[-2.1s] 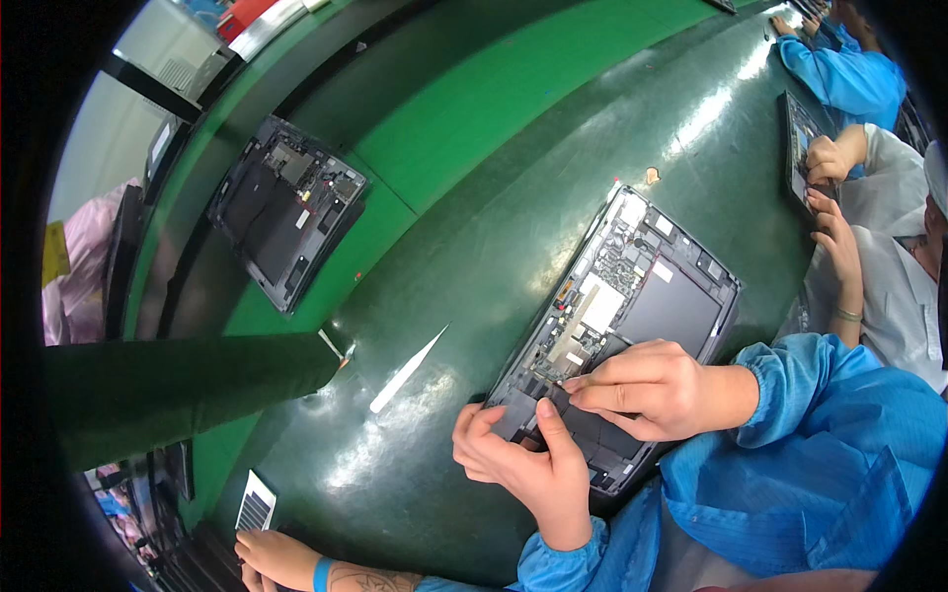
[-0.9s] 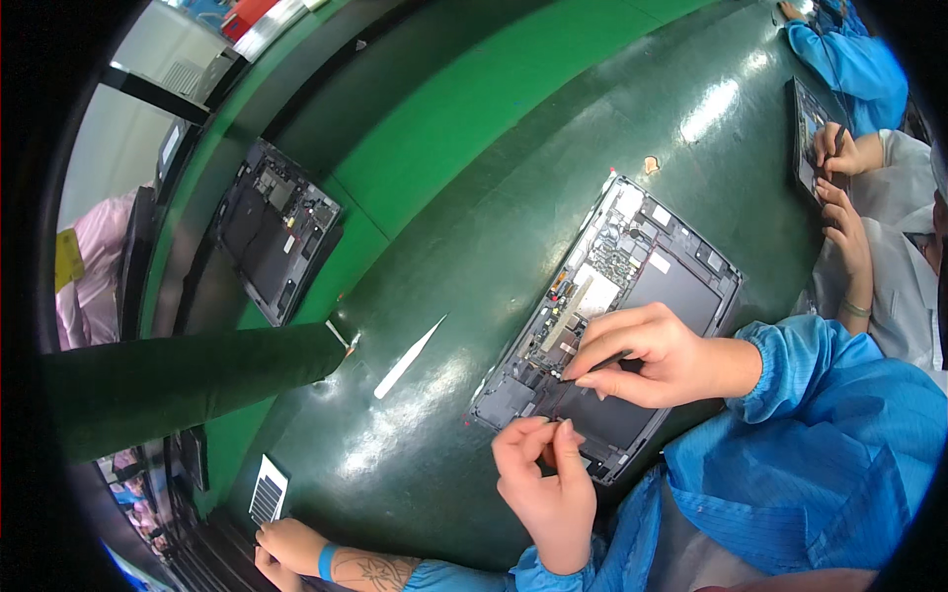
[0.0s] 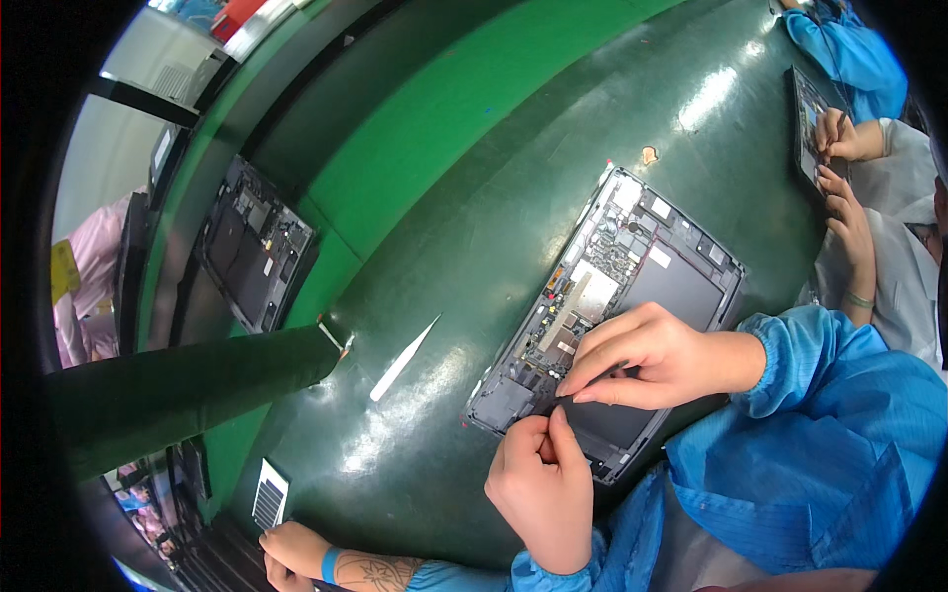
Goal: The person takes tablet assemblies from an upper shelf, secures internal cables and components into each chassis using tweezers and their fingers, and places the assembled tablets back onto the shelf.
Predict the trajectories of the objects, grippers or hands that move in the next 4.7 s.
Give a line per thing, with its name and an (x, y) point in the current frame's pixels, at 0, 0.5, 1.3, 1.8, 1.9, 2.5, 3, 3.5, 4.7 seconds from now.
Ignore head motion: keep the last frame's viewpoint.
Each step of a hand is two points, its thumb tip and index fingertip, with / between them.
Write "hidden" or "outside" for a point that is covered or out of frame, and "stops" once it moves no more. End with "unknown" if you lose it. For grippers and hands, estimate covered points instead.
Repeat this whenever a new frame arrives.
open tablet assembly: (609, 320) (609, 320) (622, 319) (623, 314) (625, 313) (626, 320) (622, 359) (663, 371) (668, 390)
black pry tool: (610, 373) (583, 393) (601, 367) (604, 368) (600, 374) hidden hidden hidden hidden
left hand: (555, 416)/(553, 429) (552, 406)/(555, 433) (548, 410)/(546, 428) (544, 400)/(544, 417) (549, 398)/(548, 415) (542, 413)/(545, 430) (538, 459)/(537, 477) (557, 484)/(515, 502) (538, 489)/(498, 483)
right hand: (585, 398)/(570, 392) (586, 404)/(575, 397) (587, 392)/(574, 385) (593, 393)/(579, 386) (596, 390)/(580, 383) (598, 412)/(583, 402) (579, 472)/(565, 463) (623, 533)/(615, 508) (624, 569)/(628, 543)

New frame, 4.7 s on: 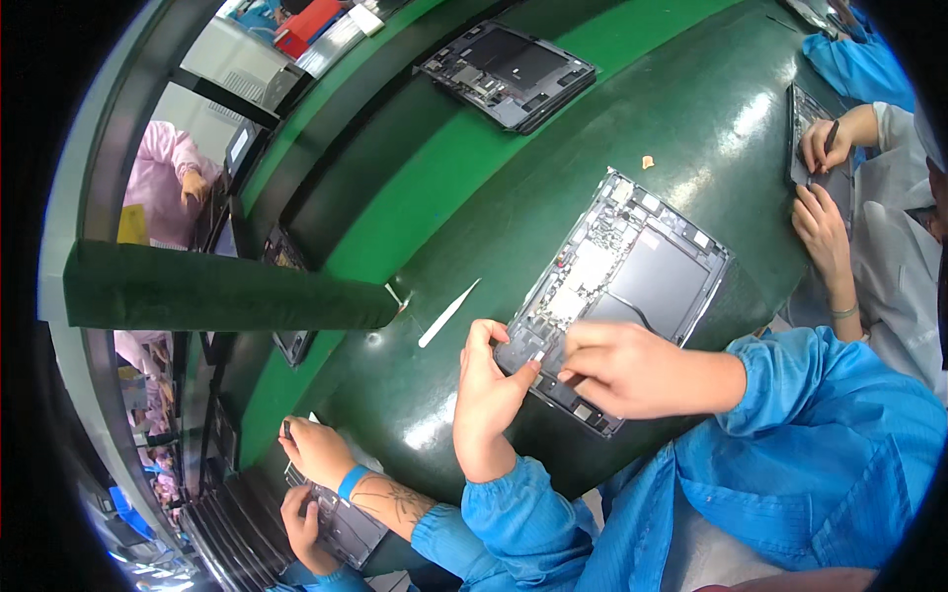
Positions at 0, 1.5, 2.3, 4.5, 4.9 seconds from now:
open tablet assembly: (616, 296) (578, 349) (562, 351) (579, 340) (579, 343)
left hand: (529, 364)/(500, 342) (514, 384)/(486, 369) (507, 388)/(478, 373) (517, 377)/(489, 367) (518, 380)/(489, 370)
right hand: (567, 392)/(572, 376) (575, 441)/(555, 425) (540, 416)/(522, 406) (573, 424)/(557, 414) (571, 423)/(556, 410)

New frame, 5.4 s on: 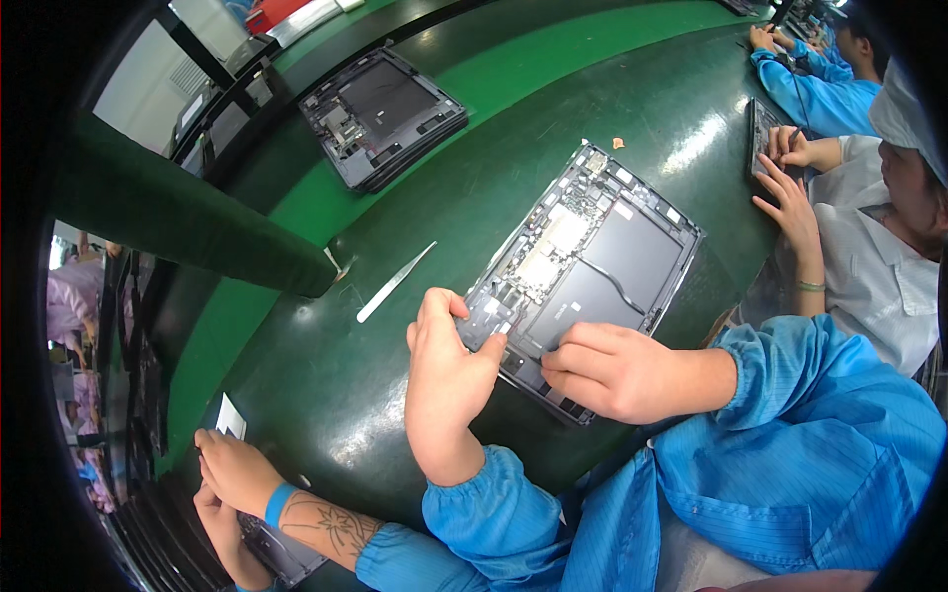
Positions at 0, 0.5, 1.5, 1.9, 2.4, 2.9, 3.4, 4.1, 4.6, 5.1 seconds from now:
open tablet assembly: (582, 278) (582, 282) (586, 265) (579, 266) (589, 267) (602, 237) outside outside stops
silver tweezers: (394, 284) (394, 284) (394, 284) (394, 284) (394, 284) (394, 284) (394, 284) (361, 266) (348, 296) (335, 300)
left hand: (494, 339)/(458, 316) (494, 341)/(459, 321) (501, 325)/(466, 299) (489, 321)/(457, 298) (506, 326)/(470, 297) (620, 386)/(529, 368) outside (523, 129)/(404, 84) outside/(199, 580) (193, 570)/(188, 555)
right hand: (581, 397)/(559, 375) (603, 427)/(598, 407) (547, 345)/(542, 333) (567, 375)/(564, 355) (606, 400)/(600, 383) outside outside unknown

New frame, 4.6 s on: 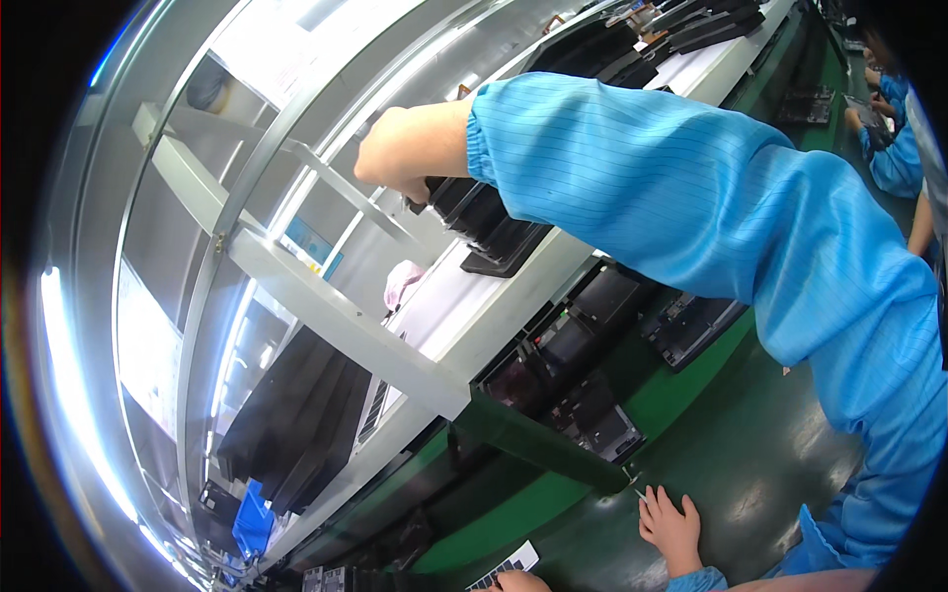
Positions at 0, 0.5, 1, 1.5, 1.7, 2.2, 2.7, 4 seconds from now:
open tablet assembly: (422, 185) (369, 172) (508, 178) (665, 462) (735, 476) (736, 474) (764, 465) (751, 489)
left hand: outside (504, 590)/(505, 584) (475, 591)/(474, 583) outside (717, 535)/(697, 515) (688, 444)/(680, 435) (709, 467)/(715, 465) (703, 497)/(698, 494)
right hand: (419, 175)/(405, 150) (399, 125)/(371, 124) (710, 101)/(714, 53) (765, 371)/(743, 346) (767, 362)/(763, 364) (741, 427)/(732, 426) (800, 416)/(805, 412) (719, 464)/(717, 466)

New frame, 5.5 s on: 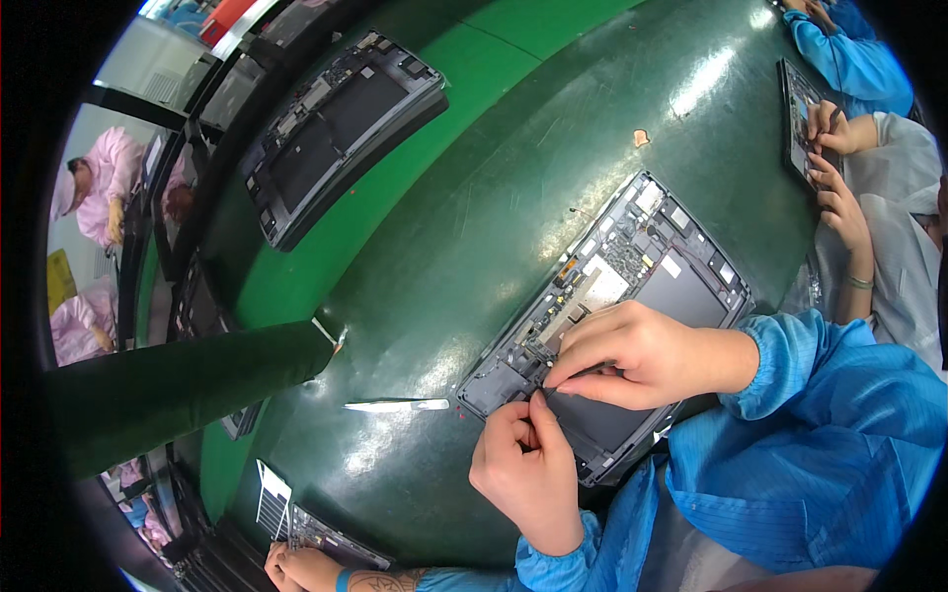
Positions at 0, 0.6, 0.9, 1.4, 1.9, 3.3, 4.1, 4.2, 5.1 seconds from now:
black pry tool: (592, 370) (590, 390) (598, 390) hidden hidden (591, 403) (570, 381) (566, 381) (586, 382)
left hand: (529, 396)/(529, 418) (523, 405)/(524, 427) (526, 416)/(527, 439) (517, 428)/(519, 452) (506, 426)/(509, 451) unknown
right hand: (567, 390)/(554, 382) (569, 406)/(559, 400) (571, 415)/(558, 409) (566, 440)/(554, 430) (559, 438)/(543, 432) (588, 445)/(572, 432) (570, 423)/(554, 412) (563, 423)/(550, 412) (569, 417)/(557, 408)

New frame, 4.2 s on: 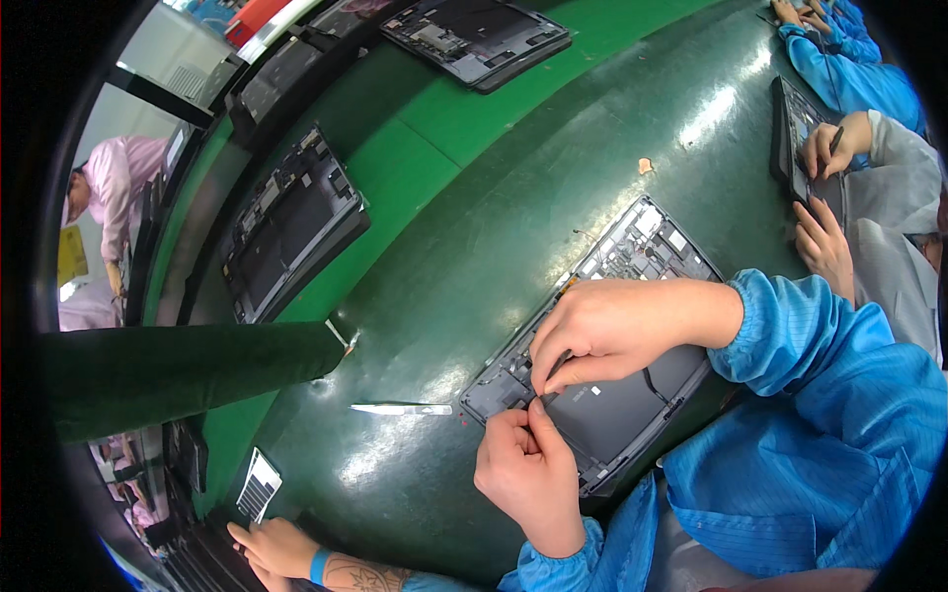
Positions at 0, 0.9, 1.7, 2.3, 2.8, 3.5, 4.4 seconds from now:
open tablet assembly: (603, 348) (603, 348) (641, 351) (653, 343) (648, 357) (624, 381) (614, 400)
black pry tool: (563, 363) (580, 365) (623, 458) hidden hidden (578, 459) (546, 490)
left hand: (534, 405)/(534, 428) (541, 406)/(541, 429) (556, 436)/(538, 460) (558, 436)/(530, 439) (541, 443)/(519, 454) (518, 473)/(494, 484) (505, 481)/(478, 494)
right hand: (560, 397)/(549, 390) (565, 394)/(555, 388) (487, 494)/(485, 475) (613, 499)/(613, 472) (614, 496)/(617, 471) (560, 494)/(564, 480) (575, 525)/(546, 513)

